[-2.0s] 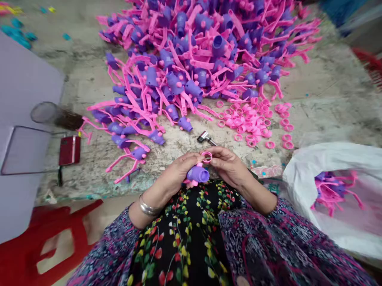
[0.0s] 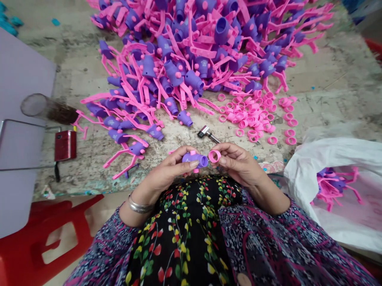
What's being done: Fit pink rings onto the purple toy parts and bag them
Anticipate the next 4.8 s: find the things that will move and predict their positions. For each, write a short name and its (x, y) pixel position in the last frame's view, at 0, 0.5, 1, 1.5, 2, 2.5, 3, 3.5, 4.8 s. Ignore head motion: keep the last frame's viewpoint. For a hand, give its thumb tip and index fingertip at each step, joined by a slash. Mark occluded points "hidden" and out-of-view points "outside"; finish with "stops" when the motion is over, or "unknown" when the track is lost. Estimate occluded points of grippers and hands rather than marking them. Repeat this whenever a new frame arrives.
purple toy part with pink legs: (195, 160) (195, 162) (195, 161) (195, 160) (194, 161) (195, 160) (193, 158) (196, 161) (196, 171)
pink ring: (214, 156) (214, 159) (213, 157) (212, 158) (209, 158) (208, 158) (206, 155) (210, 161) (209, 174)
left hand: (199, 163)/(198, 156) (201, 165)/(199, 157) (202, 163)/(197, 158) (204, 163)/(197, 158) (203, 164)/(196, 158) (200, 163)/(195, 155) (200, 160)/(192, 153) (201, 164)/(199, 157) (203, 172)/(203, 168)
right hand: (218, 160)/(214, 150) (218, 164)/(214, 151) (217, 161)/(214, 151) (214, 161)/(212, 151) (211, 163)/(209, 153) (209, 163)/(208, 153) (205, 160)/(205, 150) (207, 170)/(206, 155) (207, 184)/(201, 171)

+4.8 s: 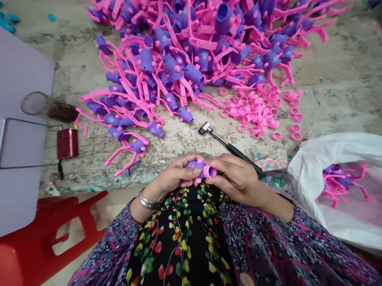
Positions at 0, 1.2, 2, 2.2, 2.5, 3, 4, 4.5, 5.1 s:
purple toy part with pink legs: (196, 168) (199, 166) (199, 164) (199, 165) (199, 163) (199, 163) (199, 164) (199, 163) (207, 169)
pink ring: (209, 172) (210, 168) (212, 164) (213, 165) (213, 163) (214, 164) (213, 165) (214, 163) (222, 171)
left hand: (203, 170)/(204, 165) (205, 164)/(205, 162) (205, 162)/(205, 159) (205, 163)/(205, 159) (204, 164)/(203, 158) (204, 165)/(205, 160) (204, 165)/(205, 161) (205, 164)/(205, 160) (214, 173)/(214, 164)
right hand: (207, 182)/(202, 168) (208, 175)/(203, 165) (212, 171)/(206, 155) (209, 171)/(205, 160) (209, 171)/(208, 159) (208, 173)/(206, 160) (207, 174)/(205, 161) (208, 172)/(205, 159) (228, 127)/(200, 142)

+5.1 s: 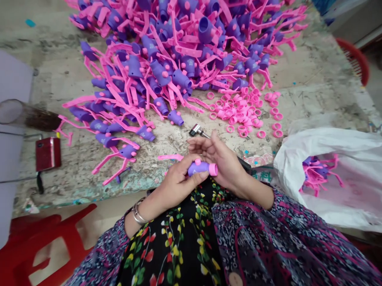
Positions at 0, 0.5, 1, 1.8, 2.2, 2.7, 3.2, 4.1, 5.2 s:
purple toy part with pink legs: (199, 168) (203, 171) (205, 171) (200, 169) (189, 162) (169, 143) (170, 142) (170, 137) (175, 143)
pink ring: (213, 169) (215, 170) (214, 173) (208, 170) (196, 161) (173, 137) (174, 136) (175, 133) (182, 141)
small hammer with black handle: (207, 137) (207, 137) (207, 137) (207, 137) (219, 147) (214, 145) (205, 155) (212, 149) (216, 146)
left hand: (206, 171)/(205, 163) (210, 176)/(202, 158) (208, 173)/(201, 164) (198, 159)/(201, 165) (184, 149)/(189, 162) (161, 133)/(171, 143) (157, 131)/(166, 139) (160, 126)/(168, 134) (164, 135)/(170, 144)
right hand: (216, 127)/(190, 143) (208, 132)/(189, 150) (202, 139)/(188, 152) (201, 135)/(186, 145) (222, 155)/(228, 147) (223, 156)/(222, 150) (218, 165)/(211, 154) (224, 161)/(221, 149) (225, 157)/(225, 146)

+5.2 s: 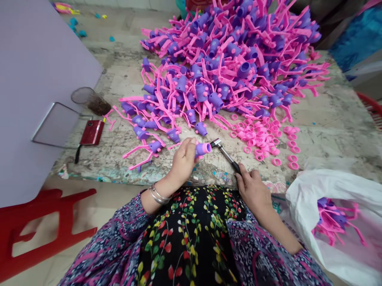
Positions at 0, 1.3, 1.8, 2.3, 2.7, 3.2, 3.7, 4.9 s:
purple toy part with pink legs: (201, 149) (158, 177) stops
pink ring: (208, 148) (162, 171) stops
small hammer with black handle: (231, 161) (228, 172) (202, 175) (187, 178) (187, 175) (195, 156) (181, 174) (187, 174)
left hand: (195, 140)/(196, 149) (162, 181)/(150, 174) (163, 182)/(153, 174) (164, 180)/(154, 174) stops
right hand: (238, 174)/(239, 164) (230, 183)/(226, 182) (214, 189)/(208, 177) (203, 184)/(196, 174) (202, 184)/(195, 172) (204, 179)/(195, 164) (198, 184)/(188, 171) (201, 183)/(194, 173)

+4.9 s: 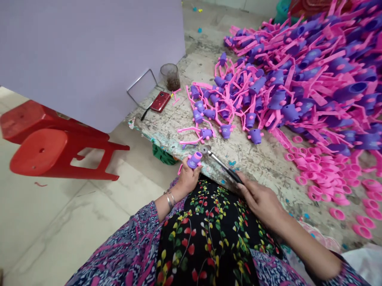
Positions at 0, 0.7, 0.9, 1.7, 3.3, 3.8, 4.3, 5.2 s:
purple toy part with pink legs: (194, 160) (194, 159) (194, 160) (196, 160) (239, 179) hidden hidden hidden
pink ring: (198, 156) (199, 155) (198, 154) (200, 155) (251, 181) hidden hidden hidden
small hammer with black handle: (227, 170) (239, 165) (232, 172) (241, 167) (249, 157) stops
purple toy part with pink legs: (207, 133) (207, 133) (207, 133) (207, 133) (207, 133) (205, 132) (202, 135) (274, 174)
purple toy part with pink legs: hidden hidden hidden hidden hidden hidden (201, 122) (205, 145)
left hand: (199, 164)/(189, 156) (199, 165)/(190, 155) (200, 165)/(190, 155) (200, 165)/(190, 157) (233, 192)/(236, 160) (211, 136)/(209, 123) (207, 141)/(207, 132) (264, 154)/(269, 147)
right hand: (241, 185)/(234, 172) (248, 182)/(244, 169) (244, 187)/(235, 174) (249, 183)/(237, 172) (238, 183)/(231, 168) unknown

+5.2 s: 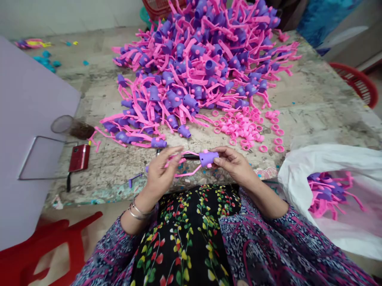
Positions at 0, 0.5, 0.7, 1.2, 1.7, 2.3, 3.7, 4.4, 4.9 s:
purple toy part with pink legs: (208, 158) (202, 168) (203, 169) (205, 164) (204, 159) (199, 155) (185, 150) (183, 157) (182, 157)
left hand: (179, 156)/(182, 147) (204, 174)/(210, 154) (208, 174)/(211, 151) (200, 168)/(206, 141) (205, 164)/(205, 167) (201, 151)/(208, 169) (207, 161)/(206, 150) (209, 166)/(203, 152) (205, 165)/(203, 157)
right hand: (213, 159)/(211, 152) (212, 167)/(208, 158) (215, 167)/(210, 159) (206, 163)/(205, 153) (207, 163)/(208, 151) (233, 145)/(230, 145) (208, 169)/(206, 160) (212, 171)/(210, 161) (210, 168)/(210, 161)

